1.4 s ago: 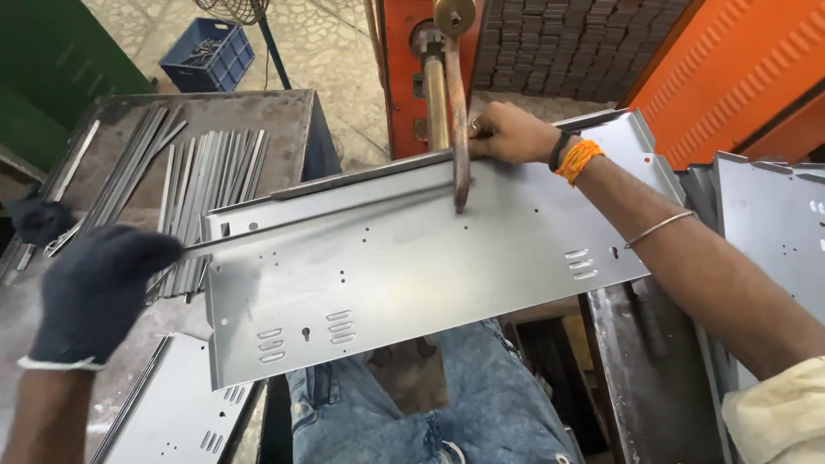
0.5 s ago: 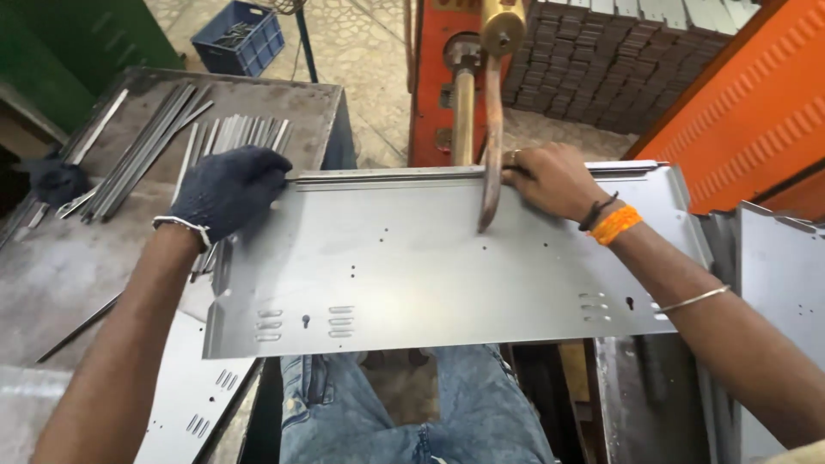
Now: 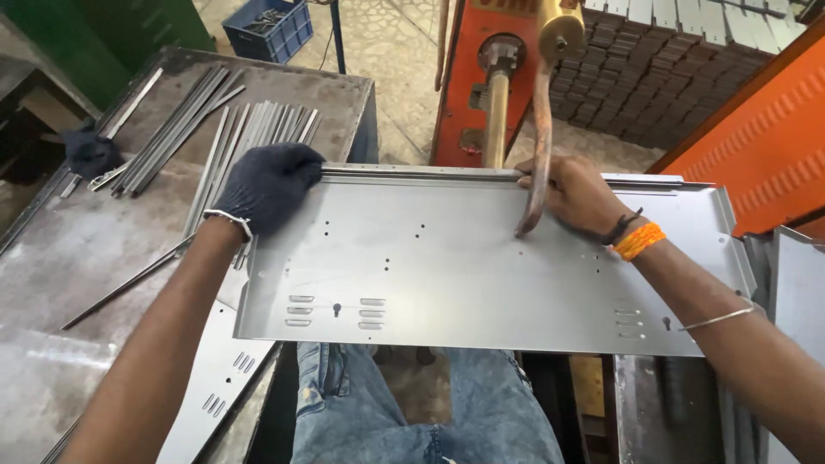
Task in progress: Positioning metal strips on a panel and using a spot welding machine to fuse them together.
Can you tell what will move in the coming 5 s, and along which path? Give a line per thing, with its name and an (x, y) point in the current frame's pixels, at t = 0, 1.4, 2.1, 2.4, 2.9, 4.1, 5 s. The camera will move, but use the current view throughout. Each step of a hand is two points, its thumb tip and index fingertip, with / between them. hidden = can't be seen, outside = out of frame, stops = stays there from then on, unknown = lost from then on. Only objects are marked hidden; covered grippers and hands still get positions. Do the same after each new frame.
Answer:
grey vented sheet metal panel: (483, 262) (518, 322) (581, 337) (607, 343) (627, 338) (544, 320) (442, 333)
thin metal strip: (483, 182) (527, 229) (586, 243) (609, 251) (626, 248) (541, 229) (455, 235)
long metal spacer bar: (490, 173) (535, 221) (588, 234) (604, 239) (621, 237) (550, 221) (458, 224)
left hand: (318, 170)/(318, 164) (351, 217)/(357, 201) (412, 216)/(417, 204) (428, 224)/(439, 211) (460, 212)/(445, 210) (380, 211)/(370, 208) (489, 236)/(465, 227)
right hand: (526, 186)/(521, 175) (563, 232)/(574, 235) (596, 242)/(614, 242) (618, 248)/(634, 245) (633, 245)/(651, 253) (606, 236)/(615, 225) (543, 239)/(546, 233)

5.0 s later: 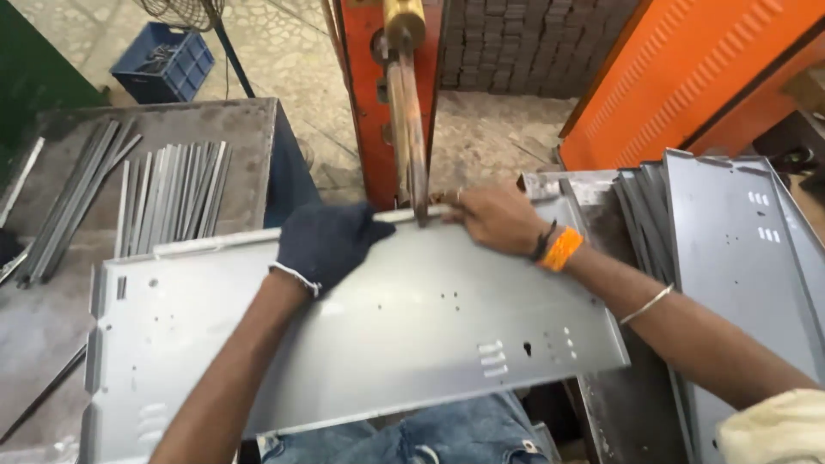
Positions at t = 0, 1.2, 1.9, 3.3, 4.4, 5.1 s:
grey vented sheet metal panel: (355, 329) (253, 347) (321, 397) (143, 415) stops
grey vented sheet metal panel: (748, 277) (748, 277) (748, 277) (748, 277) (792, 286) (491, 266)
thin metal strip: (361, 232) (249, 249) (316, 318) hidden hidden hidden
long metal spacer bar: (361, 220) (249, 240) (322, 310) (346, 324) (608, 182) (507, 155)
left hand: (388, 224)/(367, 222) (307, 255)/(266, 264) (357, 326)/(331, 311) (370, 330)/(382, 331) (622, 331)/(612, 315) (371, 315)/(370, 288)
right hand: (445, 214)/(449, 207) (463, 209)/(458, 207) (409, 283)/(403, 270) (439, 351)/(451, 337) (641, 257)/(649, 258) (523, 258)/(522, 247)

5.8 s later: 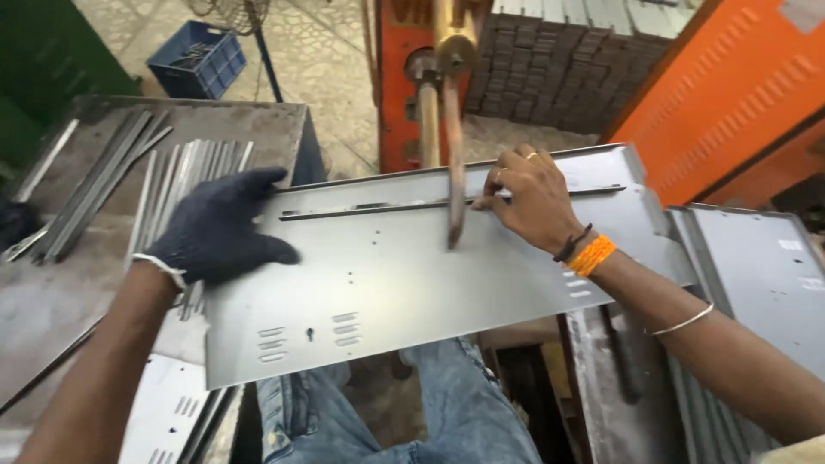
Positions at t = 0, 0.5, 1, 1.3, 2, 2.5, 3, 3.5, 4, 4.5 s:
grey vented sheet metal panel: (445, 264) (430, 260) (435, 239) (437, 233) (432, 244) (443, 269) (454, 271) (447, 271) (437, 275) (429, 266)
thin metal strip: (58, 363) (58, 363) (58, 363) (88, 266) (82, 142) (331, 223) (426, 197) (435, 192) (436, 192) (412, 190)
long metal spacer bar: (451, 202) (451, 177) (480, 176) (478, 168) (453, 167) (451, 177) (468, 179) (462, 184) (457, 182) (446, 180)
left hand: (299, 259)/(282, 176) (253, 166)/(257, 157) (158, 288)/(145, 278) (116, 317)/(98, 305) (40, 227)/(53, 233) (322, 227)/(331, 225) (353, 191)/(352, 190) (317, 188)/(302, 190) (317, 191)/(294, 191) (275, 196)/(269, 190)
right hand: (480, 206)/(497, 195) (481, 177)/(483, 174) (502, 180)/(505, 178) (518, 182)/(516, 180) (482, 168)/(481, 166) (470, 167)/(472, 167) (475, 189)/(465, 173) (483, 189)/(471, 174) (475, 186)/(470, 179) (492, 188)/(486, 189)

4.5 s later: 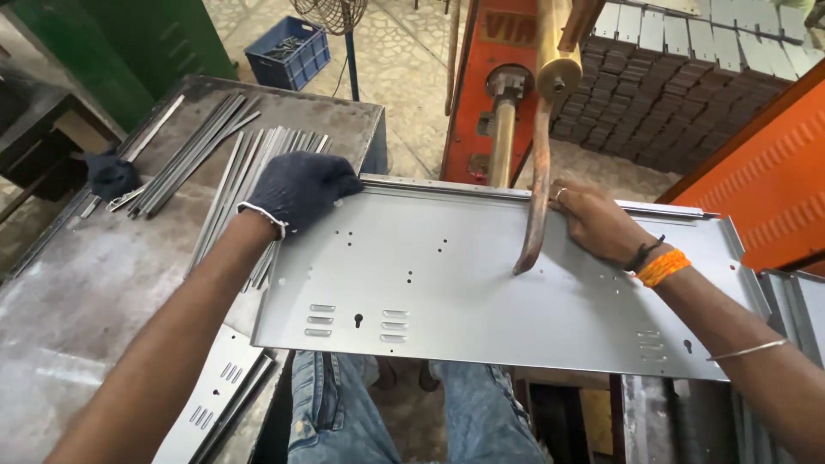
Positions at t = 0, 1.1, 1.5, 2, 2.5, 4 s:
grey vented sheet metal panel: (496, 277) (510, 283) (506, 283) (537, 337) (528, 346) (672, 363)
thin metal strip: (503, 200) (508, 202) (529, 204) (562, 247) (580, 258) (721, 278)
long metal spacer bar: (522, 193) (522, 193) (525, 195) (552, 238) (556, 243) (691, 263)
left hand: (354, 185)/(348, 179) (344, 160)/(353, 147) (358, 193)/(359, 182) (377, 232)/(378, 221) (374, 238)/(379, 225) (499, 218)/(504, 219)
right hand: (568, 208)/(561, 208) (548, 201)/(534, 192) (551, 204)/(551, 204) (563, 240)/(577, 246) (566, 249)/(578, 248) (676, 271)/(704, 277)

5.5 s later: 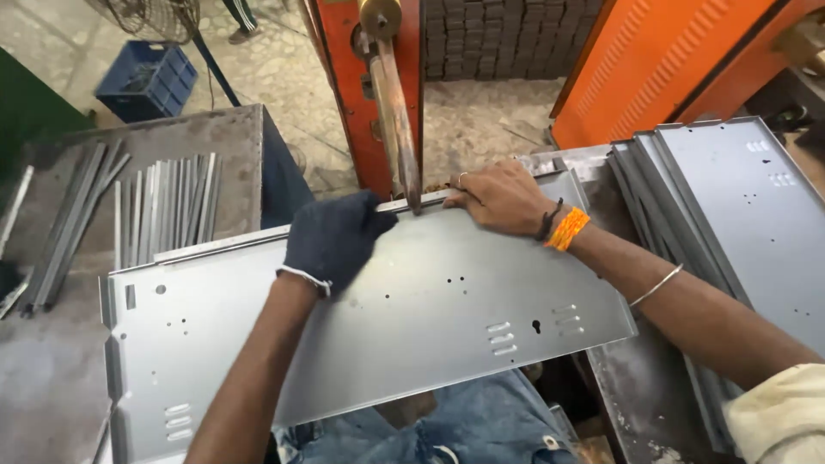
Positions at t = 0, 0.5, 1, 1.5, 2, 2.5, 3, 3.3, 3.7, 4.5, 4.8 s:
grey vented sheet metal panel: (367, 316) (310, 337) (244, 342) (272, 351) (333, 384) (237, 441) outside (157, 408) stops
grey vented sheet metal panel: (761, 232) (761, 232) (761, 232) (761, 232) (761, 232) (761, 232) (761, 232) (761, 232) (761, 232) (761, 232) (767, 273)
thin metal strip: (367, 217) (310, 228) (240, 243) (261, 253) (328, 302) (256, 341) outside outside hidden hidden hidden
long metal spacer bar: (367, 209) (311, 218) (242, 234) (262, 243) (389, 276) (491, 247) (382, 281) (356, 317) (478, 271) (702, 189) (627, 157)
left hand: (390, 219)/(375, 212) (361, 219)/(327, 227) (301, 241)/(275, 236) (316, 257)/(283, 266) (379, 304)/(358, 292) (304, 318)/(296, 316) outside (250, 371)/(251, 353) (534, 310)/(536, 303) (662, 293)/(653, 306) (635, 286)/(623, 272)
right hand: (447, 201)/(456, 192) (446, 198)/(453, 184) (457, 193)/(452, 189) (464, 196)/(456, 181) (445, 274)/(437, 250) (581, 260)/(594, 256) (481, 300)/(481, 297) (455, 326)/(458, 324) (592, 308)/(605, 307) (701, 255)/(722, 257) (652, 215)/(655, 219)

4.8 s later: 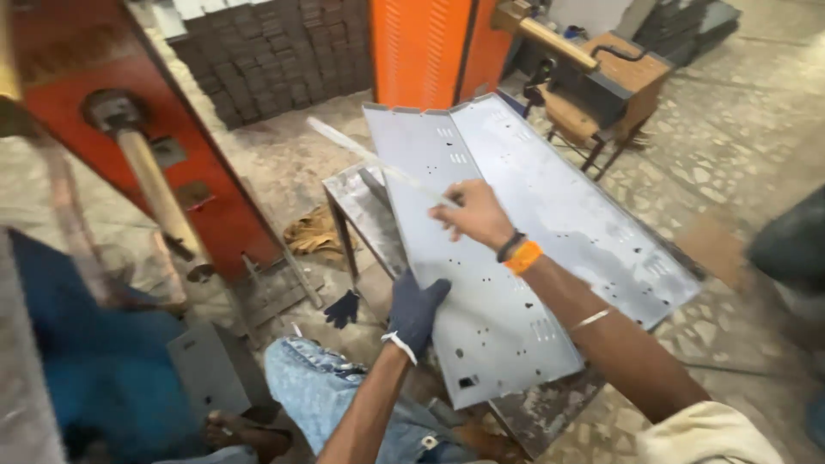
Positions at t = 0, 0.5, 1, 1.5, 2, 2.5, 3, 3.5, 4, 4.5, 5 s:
grey vented sheet metal panel: (470, 264) (283, 301) (167, 386) (155, 369) (191, 354) (192, 357) (210, 346) (202, 324) (219, 327) (226, 318) (232, 315)
long metal spacer bar: (393, 170) (291, 143) (252, 181) (175, 267) (151, 253) (154, 259) (180, 236) (209, 230) (210, 232) (199, 230) (202, 230)
left hand: (448, 281)/(439, 270) (247, 375)/(255, 344) (72, 453)/(42, 445) outside outside outside outside outside outside outside outside
right hand: (435, 212)/(441, 214) (342, 230)/(340, 214) (330, 215)/(335, 209) (201, 250)/(206, 240) (179, 242)/(187, 227) (178, 249)/(177, 228) (184, 239)/(189, 231) (204, 238)/(212, 228) (214, 239)/(215, 224) (201, 237)/(207, 227) (203, 234)/(211, 223)

